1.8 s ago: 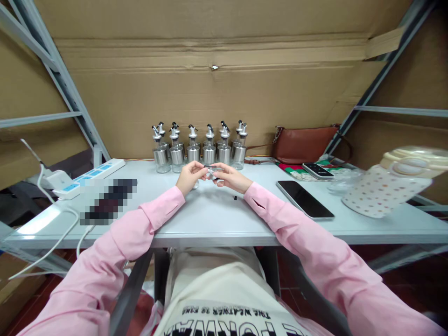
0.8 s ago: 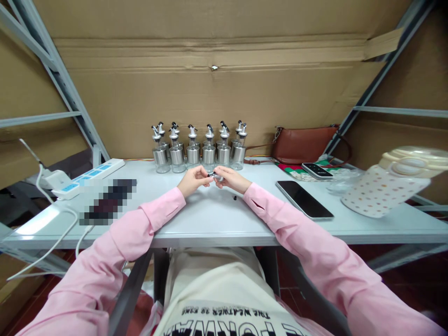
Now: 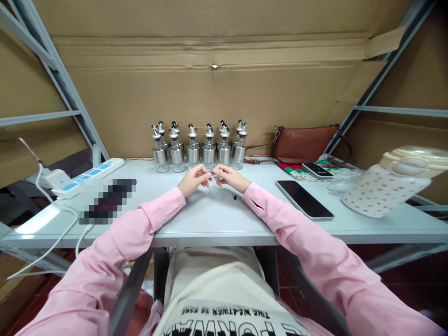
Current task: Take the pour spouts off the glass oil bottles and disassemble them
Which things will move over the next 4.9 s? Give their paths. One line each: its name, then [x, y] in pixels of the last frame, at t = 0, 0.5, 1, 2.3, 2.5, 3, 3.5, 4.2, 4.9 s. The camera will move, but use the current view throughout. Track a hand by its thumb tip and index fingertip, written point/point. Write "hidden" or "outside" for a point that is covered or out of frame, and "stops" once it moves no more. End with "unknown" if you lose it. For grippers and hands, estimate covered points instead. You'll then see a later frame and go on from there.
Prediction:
silver pour spout body: [214, 175] [216, 174] [215, 173] [221, 177] [222, 177] [218, 180] [220, 177] [222, 176] [232, 159]
thin black spout lever: [212, 173] [212, 173] [212, 170] [214, 180] [214, 181] [213, 184] [214, 180] [215, 177] [224, 170]
left hand: [214, 175]/[207, 177] [212, 173]/[206, 175] [211, 175]/[208, 175] [217, 175]/[214, 179] [218, 176]/[219, 187] [217, 178]/[215, 186] [217, 176]/[215, 185] [209, 156]/[209, 160] [197, 126]/[197, 129]
right hand: [212, 170]/[216, 175] [214, 166]/[217, 173] [212, 169]/[217, 173] [211, 186]/[217, 180] [213, 187]/[217, 181] [209, 188]/[216, 182] [207, 185]/[217, 179] [212, 182]/[221, 175] [222, 157]/[226, 158]

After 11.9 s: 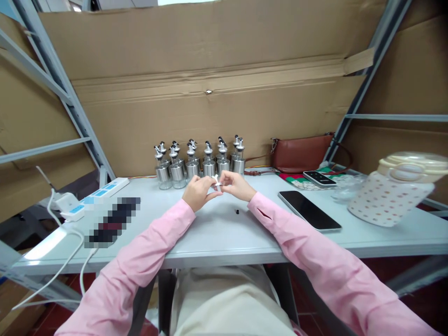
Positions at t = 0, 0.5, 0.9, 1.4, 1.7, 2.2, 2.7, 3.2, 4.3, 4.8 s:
small black spout cap: [237, 212] [237, 211] [229, 194] [225, 178] [225, 176] [226, 173] [227, 175] hidden hidden hidden
right hand: [216, 190]/[222, 185] [242, 216]/[236, 212] [231, 199]/[231, 194] [227, 179]/[225, 177] [228, 177]/[226, 176] [229, 172]/[227, 174] [229, 173]/[229, 176] [228, 173]/[221, 179] stops

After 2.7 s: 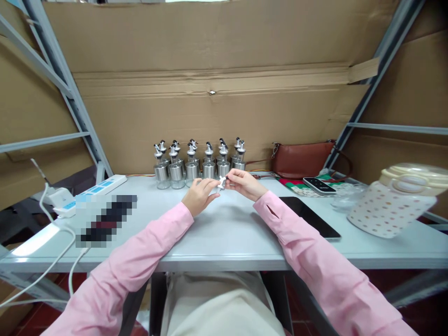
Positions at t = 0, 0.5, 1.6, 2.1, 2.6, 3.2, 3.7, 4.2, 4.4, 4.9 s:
black stopper with silver collar: [187, 203] [187, 203] [187, 203] [187, 203] [187, 203] [187, 203] [189, 199] [211, 189] [210, 189] [213, 190]
left hand: [219, 195]/[220, 184] [219, 196]/[222, 185] [219, 196]/[222, 187] [217, 195]/[221, 186] [218, 194]/[221, 184] [204, 182]/[206, 177] [192, 203]/[190, 199] [210, 194]/[207, 191] [210, 193]/[208, 191] [213, 197]/[215, 187]
right hand: [229, 176]/[229, 178] [228, 175]/[221, 181] [226, 176]/[220, 181] [225, 175]/[219, 180] [226, 175]/[218, 178] [226, 173]/[220, 178] [225, 172]/[220, 178] [223, 175]/[219, 178] [220, 180]/[215, 181] [222, 180]/[219, 182]

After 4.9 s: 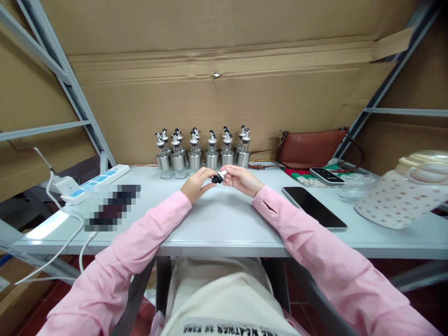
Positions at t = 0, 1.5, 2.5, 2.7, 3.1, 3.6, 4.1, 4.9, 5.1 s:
silver pour spout body: [221, 175] [219, 180] [215, 180] [214, 182] [215, 185] [214, 188] [214, 187] [215, 191] [215, 192]
black stopper with silver collar: [216, 178] [216, 182] [215, 177] [214, 180] [215, 181] [214, 185] [214, 184] [215, 188] [215, 189]
left hand: [216, 186]/[218, 176] [218, 188]/[220, 175] [212, 181]/[212, 178] [212, 184]/[212, 183] [212, 188]/[213, 184] [211, 191]/[208, 188] [213, 191]/[211, 189] [213, 194]/[209, 193] [213, 195]/[210, 194]
right hand: [225, 169]/[222, 171] [219, 174]/[217, 175] [218, 182]/[215, 175] [218, 185]/[215, 175] [220, 186]/[214, 177] [219, 188]/[211, 181] [218, 189]/[212, 181] [219, 194]/[218, 188] [218, 195]/[220, 189]

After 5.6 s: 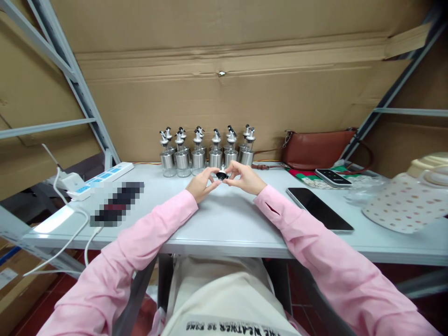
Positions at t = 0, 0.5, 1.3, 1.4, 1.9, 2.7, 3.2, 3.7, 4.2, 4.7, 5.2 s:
silver pour spout body: [220, 176] [217, 177] [209, 176] [210, 178] [211, 180] [210, 182] [215, 193] stops
black stopper with silver collar: [221, 175] [218, 181] [208, 181] [208, 182] [209, 185] [212, 191] [213, 195] stops
thin black spout lever: hidden [225, 178] [227, 178] [226, 179] [224, 179] [224, 186] stops
left hand: [218, 181]/[218, 173] [220, 185]/[215, 170] [210, 186]/[211, 177] [213, 185]/[212, 178] [215, 174]/[212, 180] [216, 182]/[215, 179] [216, 183]/[218, 183] [221, 189]/[220, 187] [222, 184]/[221, 185] [221, 185]/[219, 177] [222, 184]/[218, 179]
right hand: [223, 182]/[229, 176] [226, 180]/[221, 178] [226, 188]/[223, 181] [227, 189]/[223, 184] [227, 189]/[224, 180] [229, 188]/[225, 188] [223, 191]/[221, 191] [223, 191]/[223, 189] [225, 180]/[220, 177] [222, 181]/[219, 179] [221, 183]/[220, 182]

